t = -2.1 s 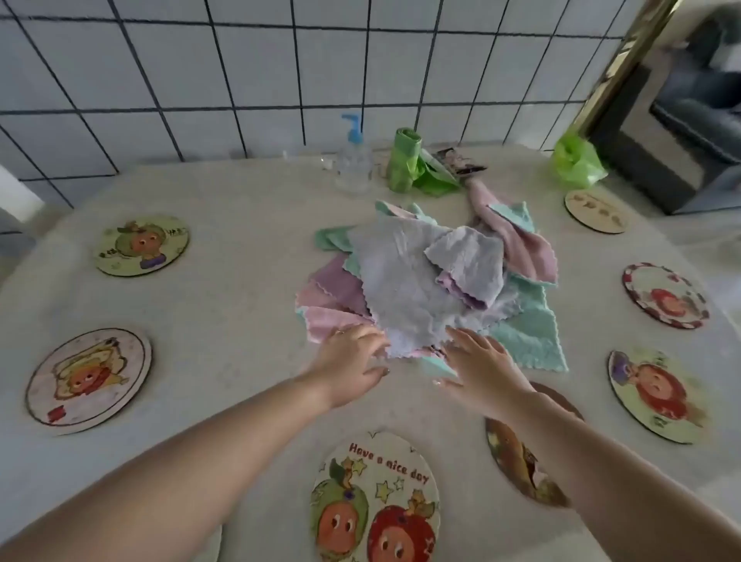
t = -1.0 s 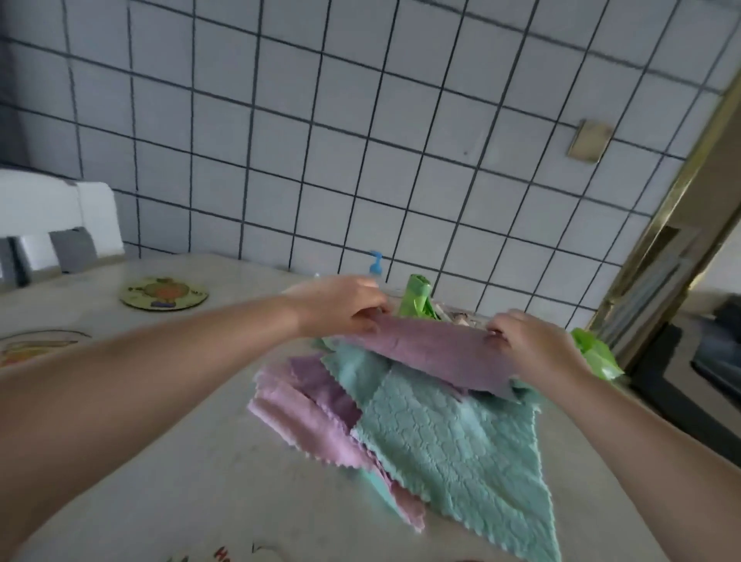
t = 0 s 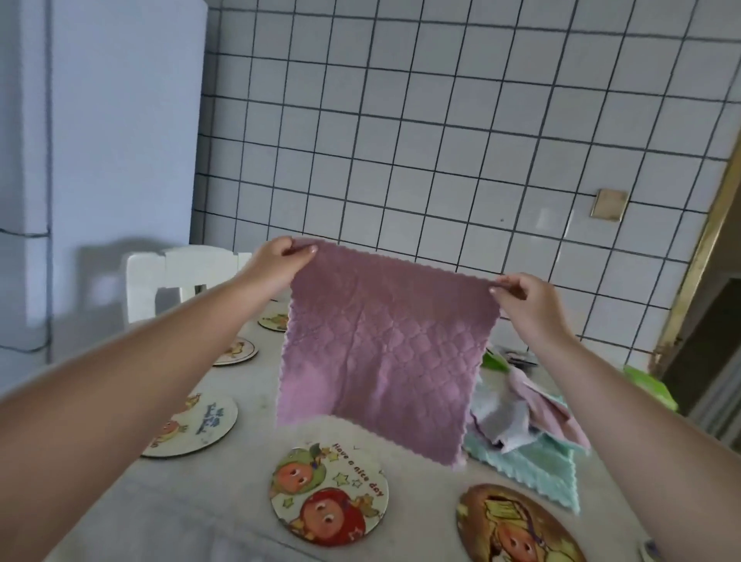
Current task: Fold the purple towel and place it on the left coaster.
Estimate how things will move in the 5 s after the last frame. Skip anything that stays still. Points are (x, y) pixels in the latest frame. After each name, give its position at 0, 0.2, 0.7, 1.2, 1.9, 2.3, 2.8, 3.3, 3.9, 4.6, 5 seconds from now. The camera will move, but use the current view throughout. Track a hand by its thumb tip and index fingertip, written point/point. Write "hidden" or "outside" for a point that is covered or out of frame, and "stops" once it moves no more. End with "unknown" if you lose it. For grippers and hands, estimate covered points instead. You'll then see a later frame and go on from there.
purple towel with gray reverse side: (384, 348) (378, 341) (340, 515) (341, 504) (345, 504) (341, 485) (348, 496) (329, 491) (331, 491) (340, 501) (327, 522)
left hand: (318, 246)/(321, 251) (292, 273)/(303, 272) (237, 466)/(249, 479) (257, 446)/(249, 445) (272, 437)/(265, 425) (331, 490)/(334, 478) (288, 503)/(290, 477) (340, 556)/(351, 526) (338, 531)/(346, 537) (301, 476)/(303, 466) (296, 493)/(309, 446)
right hand: (490, 285)/(488, 283) (484, 305)/(480, 316) (445, 478)/(446, 496) (427, 465)/(437, 464) (430, 461)/(437, 458) (353, 479)/(352, 443) (389, 512)/(402, 471) (358, 458)/(348, 442) (347, 445)/(351, 447) (380, 468)/(353, 441) (362, 507)/(353, 468)

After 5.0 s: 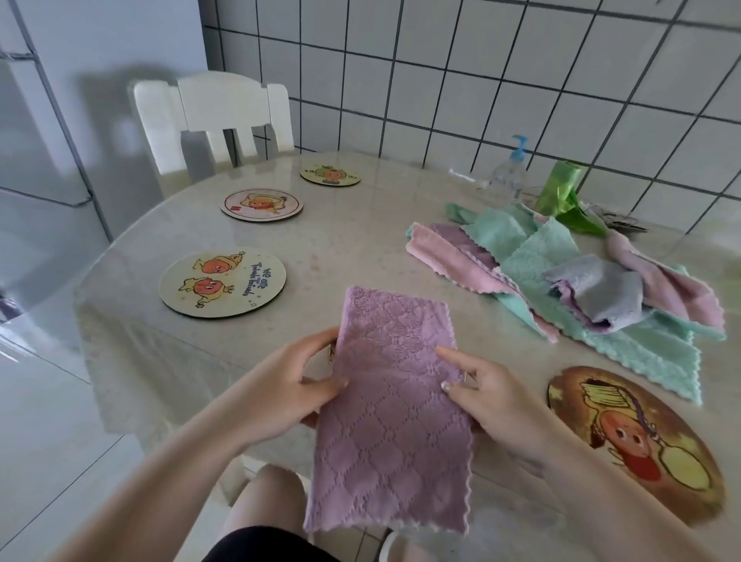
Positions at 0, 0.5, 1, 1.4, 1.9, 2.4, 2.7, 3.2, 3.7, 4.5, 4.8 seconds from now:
purple towel with gray reverse side: (394, 400) (393, 400) (391, 403) (403, 359) (401, 347) (401, 342) (400, 343) (401, 346) (397, 345) (405, 256) (371, 198)
left hand: (356, 370)/(370, 320) (313, 420)/(359, 407) (335, 434)/(368, 407) (340, 345)/(365, 323) (364, 316)/(368, 283) (367, 311)/(357, 285) (393, 328)/(403, 296) (380, 342)/(360, 288) (359, 337)/(366, 307) (359, 252)/(369, 212) (336, 196)/(347, 165)
right hand: (434, 385)/(421, 343) (472, 437)/(428, 423) (464, 441)/(412, 418) (462, 369)/(443, 356) (447, 345)/(441, 300) (445, 339)/(445, 302) (404, 332)/(406, 293) (434, 355)/(448, 313) (431, 358)/(433, 313) (430, 290)/(447, 233) (396, 222)/(401, 183)

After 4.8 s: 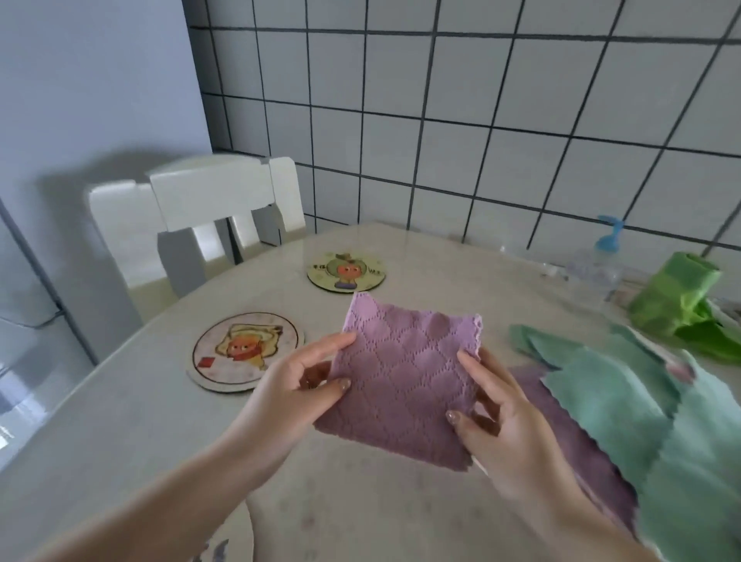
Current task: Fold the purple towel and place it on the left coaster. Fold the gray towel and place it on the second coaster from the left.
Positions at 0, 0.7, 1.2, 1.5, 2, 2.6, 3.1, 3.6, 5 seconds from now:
purple towel with gray reverse side: (403, 382) (352, 258) (352, 259) (355, 262) (347, 264) stops
gray towel with purple reverse side: outside outside outside outside outside outside outside outside (713, 207)
left hand: (346, 383)/(362, 340) (315, 257)/(334, 237) (337, 270)/(341, 264) (340, 275)/(346, 269) (383, 271)/(394, 263) outside outside outside outside
right hand: (445, 417)/(452, 361) (369, 266)/(375, 257) (353, 266)/(362, 255) (353, 275)/(367, 265) (424, 278)/(429, 257) outside outside outside outside

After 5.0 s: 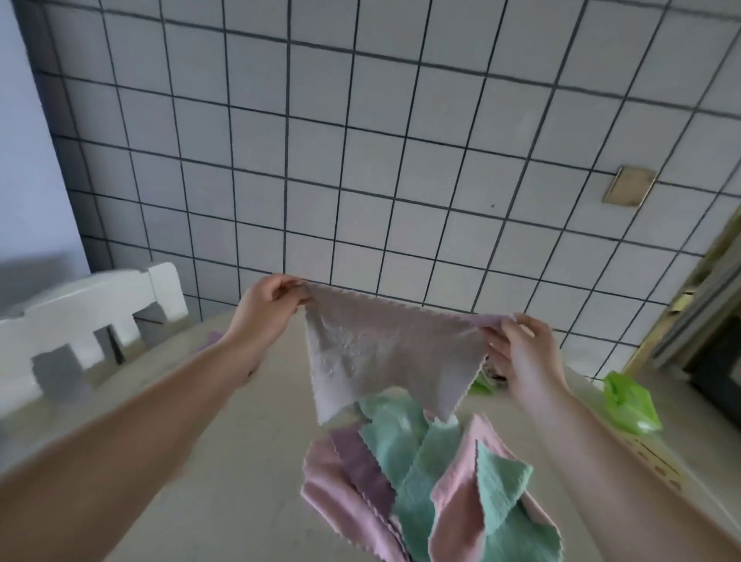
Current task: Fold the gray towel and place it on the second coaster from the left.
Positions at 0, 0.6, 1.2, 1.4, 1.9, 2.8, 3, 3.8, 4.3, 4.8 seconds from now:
gray towel with purple reverse side: (391, 353) (226, 472) outside outside outside outside outside outside outside outside
left hand: (303, 289)/(312, 288) (88, 434)/(91, 438) outside outside (112, 535)/(122, 539) outside/(127, 554) outside/(122, 551) outside/(191, 553) outside outside
right hand: (503, 320)/(499, 313) (335, 490)/(325, 481) outside outside (311, 554)/outside outside outside/(301, 542) outside/(239, 543) outside (241, 543)/(242, 529)

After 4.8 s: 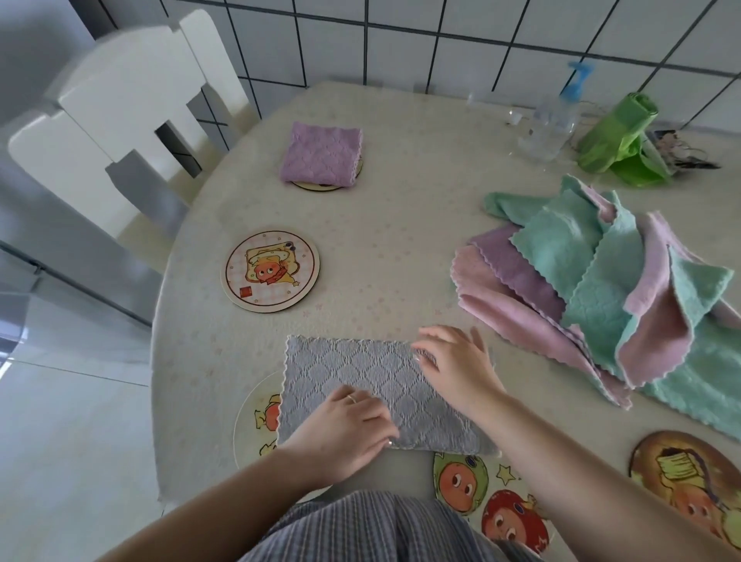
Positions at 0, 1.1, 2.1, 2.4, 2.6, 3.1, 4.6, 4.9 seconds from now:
gray towel with purple reverse side: (384, 392) (397, 361) (385, 360) (385, 362) (386, 364) (385, 367) (391, 318) (391, 317)
left hand: (386, 441)/(396, 441) (345, 381)/(349, 379) (347, 346)/(340, 310) (339, 389)/(340, 351) (331, 386)/(351, 356) (334, 399)/(350, 385) (369, 320)/(357, 280) (383, 324)/(379, 283)
right hand: (416, 351)/(409, 337) (428, 308)/(436, 316) (418, 350)/(432, 318) (420, 397)/(431, 350) (423, 389)/(429, 340) (432, 400)/(422, 383) (419, 328)/(427, 292) (401, 342)/(403, 306)

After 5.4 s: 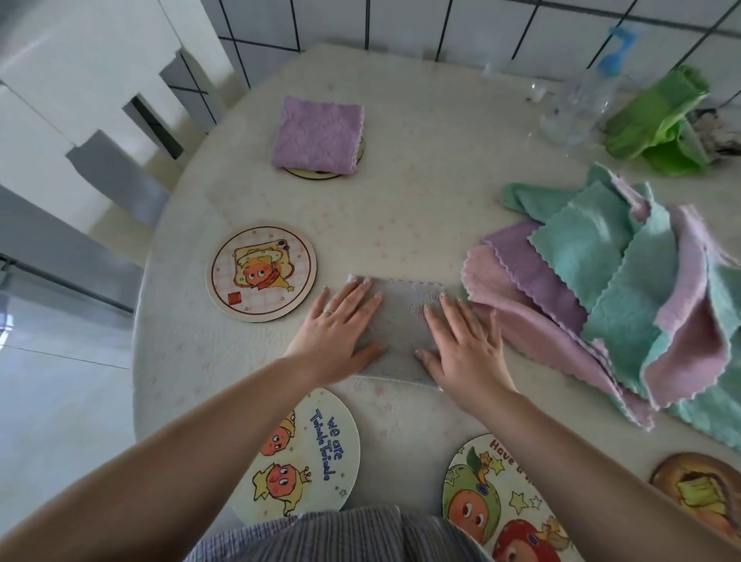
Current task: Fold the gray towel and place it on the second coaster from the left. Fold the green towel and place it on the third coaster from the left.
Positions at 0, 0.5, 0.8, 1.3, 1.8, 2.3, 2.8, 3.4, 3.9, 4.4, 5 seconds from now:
gray towel with purple reverse side: (399, 329) (389, 332) (344, 308) (269, 266) (275, 269) (276, 267) (265, 272) stops
green towel with pink reverse side: (695, 311) (695, 311) (695, 311) (695, 311) (695, 311) (695, 311) (695, 311) (695, 311) (707, 300) (697, 291) (714, 302)
left hand: (386, 341)/(378, 284) (350, 316)/(346, 299) (296, 297)/(295, 287) (219, 256)/(226, 241) (237, 273)/(243, 248) (285, 288)/(263, 242) (417, 347)/(414, 303) (637, 424)/(627, 386) (706, 414)/(709, 399) (722, 369)/(724, 338) (721, 336)/outside
right hand: (419, 347)/(431, 309) (431, 332)/(434, 318) (384, 314)/(391, 302) (303, 274)/(293, 257) (298, 286)/(293, 249) (301, 298)/(299, 248) (428, 351)/(436, 309) (662, 447)/(659, 404) (737, 416)/(721, 370) outside/(731, 318) outside

